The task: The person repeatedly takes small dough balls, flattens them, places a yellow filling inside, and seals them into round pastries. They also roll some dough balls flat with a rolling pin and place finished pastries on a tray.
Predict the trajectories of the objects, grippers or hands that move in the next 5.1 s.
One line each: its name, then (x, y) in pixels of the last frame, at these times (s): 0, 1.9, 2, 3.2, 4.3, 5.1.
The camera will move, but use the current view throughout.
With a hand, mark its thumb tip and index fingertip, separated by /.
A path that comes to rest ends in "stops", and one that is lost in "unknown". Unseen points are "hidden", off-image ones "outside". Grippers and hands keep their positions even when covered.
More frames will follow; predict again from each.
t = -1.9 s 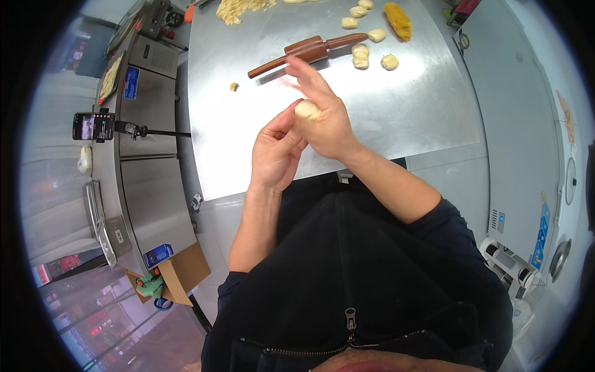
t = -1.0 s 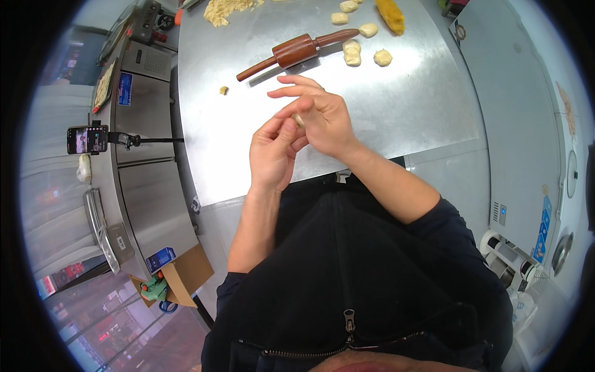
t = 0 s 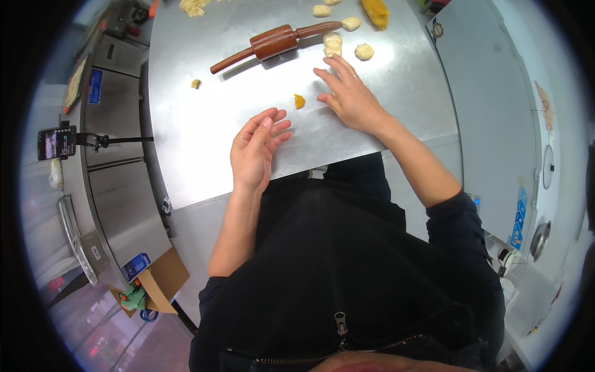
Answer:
pale dough piece: (333, 50) (329, 64) (329, 69) (254, 115) (281, 130) (285, 133)
pale oblong dough piece: (333, 40) (329, 53) (329, 58) stops
left hand: (266, 117)/(276, 109) (284, 119)/(292, 109) (287, 117)/(294, 108) (259, 115)/(256, 104) (278, 123)/(286, 123) (282, 126)/(291, 125)
right hand: (315, 98)/(315, 72) (334, 61)/(338, 38) (334, 64)/(337, 41) (326, 67)/(326, 55) (376, 14)/(383, 9) (387, 31)/(395, 25)

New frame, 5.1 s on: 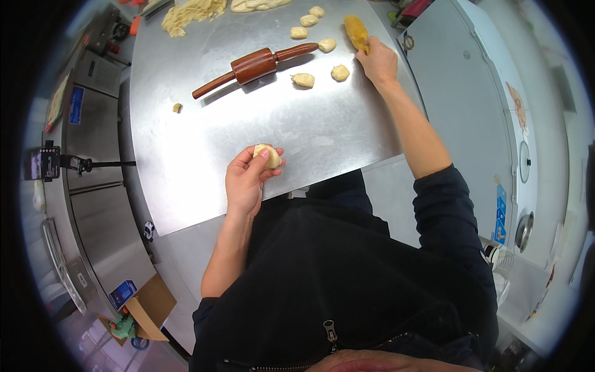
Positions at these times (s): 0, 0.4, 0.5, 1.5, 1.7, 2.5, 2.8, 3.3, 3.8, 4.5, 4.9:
pale dough piece: (268, 156) (267, 156) (268, 157) (268, 157) (266, 154) (265, 145) (259, 146) (262, 146) (266, 145) (271, 138) (268, 136)
lump of yellow filling: hidden (389, 45) (395, 41) (308, 109) (303, 113) (302, 122) (299, 124) (304, 119) (271, 136) (284, 122) (274, 134)
left hand: (264, 149)/(272, 148) (264, 149)/(272, 148) (265, 149)/(275, 149) (265, 152)/(273, 148) (263, 151)/(271, 145) (259, 146)/(268, 139) (255, 144)/(263, 138) (260, 147)/(258, 132) (254, 143)/(263, 130) (265, 137)/(271, 128) (261, 136)/(269, 126)
right hand: (361, 50)/(369, 44) (378, 44)/(385, 40) (387, 38)/(390, 34) (297, 111)/(289, 108) (293, 116)/(290, 112) (299, 110)/(285, 113) (294, 115)/(283, 108) (292, 127)/(283, 111) (274, 143)/(272, 125) (286, 131)/(288, 115) (279, 141)/(277, 129)

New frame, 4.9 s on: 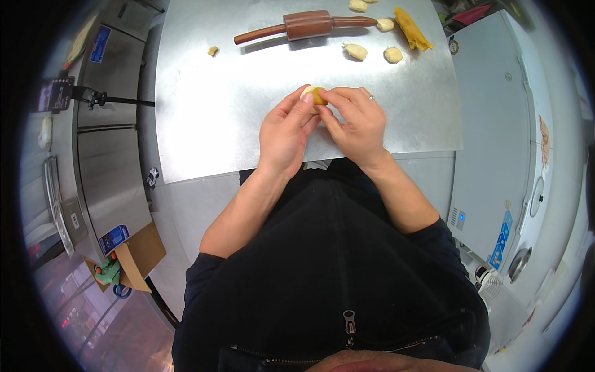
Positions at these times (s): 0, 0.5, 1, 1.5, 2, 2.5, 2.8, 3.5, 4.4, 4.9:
pale dough piece: (311, 98) (310, 98) (312, 98) (310, 98) (305, 94) (298, 93) (317, 86) (303, 97) (315, 92) (307, 99)
left hand: (304, 95)/(312, 88) (308, 103)/(308, 86) (304, 95)/(308, 85) (295, 94)/(312, 90) (305, 91)/(312, 81) (288, 90)/(300, 82) (296, 95)/(304, 82) (297, 98)/(310, 81) stops
right hand: (322, 105)/(323, 92) (324, 88)/(313, 83) (318, 92)/(314, 84) (307, 125)/(318, 54) (292, 103)/(288, 65) (291, 89)/(291, 60) (296, 74)/(291, 49) (304, 85)/(279, 80) (301, 97)/(285, 72) (287, 101)/(285, 64)

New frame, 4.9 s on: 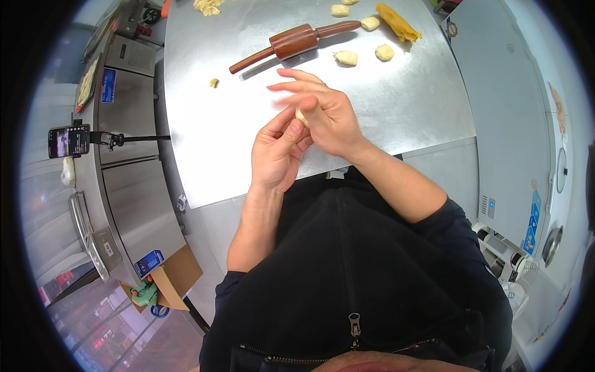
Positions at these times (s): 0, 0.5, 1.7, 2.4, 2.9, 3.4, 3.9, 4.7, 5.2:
pale dough piece: (303, 116) (306, 119) hidden (328, 115) (342, 106) outside stops
pale oblong dough piece: (346, 58) (346, 58) (346, 58) (346, 58) (346, 58) (343, 62) (304, 128) (305, 135) (304, 136)
pale round dough piece: (384, 53) (384, 53) (384, 53) (384, 53) (384, 53) (384, 53) (386, 55) (388, 58) (388, 30)
left hand: (295, 121)/(303, 100) (292, 120)/(308, 104) (273, 117)/(276, 106) (273, 126)/(279, 115) (276, 129)/(282, 117) (293, 133)/(297, 120) (297, 119)/(301, 111) (302, 130)/(306, 119) (301, 131)/(304, 120)
right hand: (281, 124)/(272, 89) (291, 115)/(281, 108) (299, 116)/(298, 101) (316, 139)/(321, 87) (342, 112)/(339, 94) (344, 64)/(348, 56) (350, 62)/(348, 58) (385, 58)/(387, 49) (403, 49)/(407, 40)

